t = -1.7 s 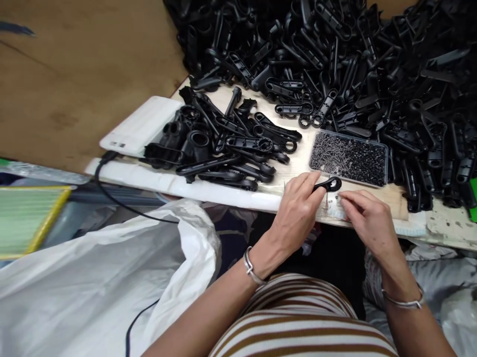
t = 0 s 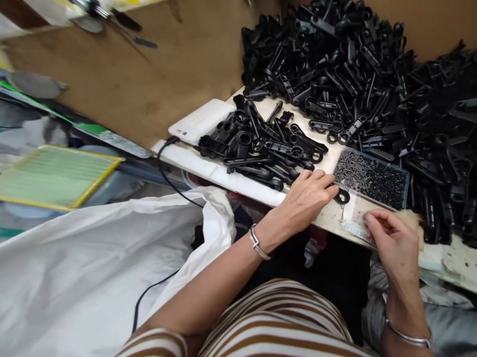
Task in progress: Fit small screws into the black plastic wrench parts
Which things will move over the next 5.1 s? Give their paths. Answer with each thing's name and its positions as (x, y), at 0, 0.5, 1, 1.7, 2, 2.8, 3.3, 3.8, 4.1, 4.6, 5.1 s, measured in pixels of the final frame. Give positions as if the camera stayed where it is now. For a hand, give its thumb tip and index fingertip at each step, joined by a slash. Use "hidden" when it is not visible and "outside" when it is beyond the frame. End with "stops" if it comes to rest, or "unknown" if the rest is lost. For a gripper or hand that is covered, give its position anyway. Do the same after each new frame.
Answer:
black plastic wrench part: (328, 189) (326, 188) (326, 188) (326, 188) (326, 188) (326, 188) (328, 189) (354, 217) (353, 220) stops
small dark screw: hidden (366, 217) (372, 225) (364, 222) (363, 224) (360, 224) (364, 228) (375, 230) (368, 228) hidden hidden
left hand: (330, 194)/(330, 196) (343, 207)/(339, 210) (354, 212)/(350, 219) (356, 223)/(361, 233) (357, 223)/(360, 233) (356, 225)/(362, 232) (325, 191)/(332, 193) (348, 223)/(356, 220) stops
right hand: (366, 215)/(366, 214) (369, 218)/(368, 218) (375, 224)/(375, 222) (366, 224)/(365, 220) (365, 225)/(364, 224) (364, 230)/(359, 228) (368, 230)/(365, 230) (380, 235)/(376, 235) (372, 232)/(367, 234) (363, 229)/(358, 235) (361, 226)/(362, 242)

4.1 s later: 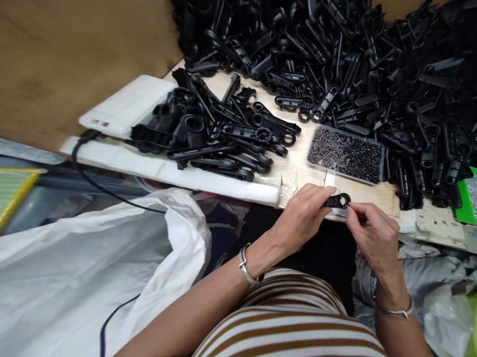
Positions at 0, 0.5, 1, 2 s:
black plastic wrench part: (333, 200) (332, 202) (332, 202) (315, 177)
left hand: (327, 204)/(337, 193) (328, 205)/(337, 195) (328, 206)/(336, 196) (316, 185)/(325, 185)
right hand: (353, 209)/(348, 211) (343, 208)/(340, 214) (342, 205)/(344, 220) (354, 201)/(347, 199)

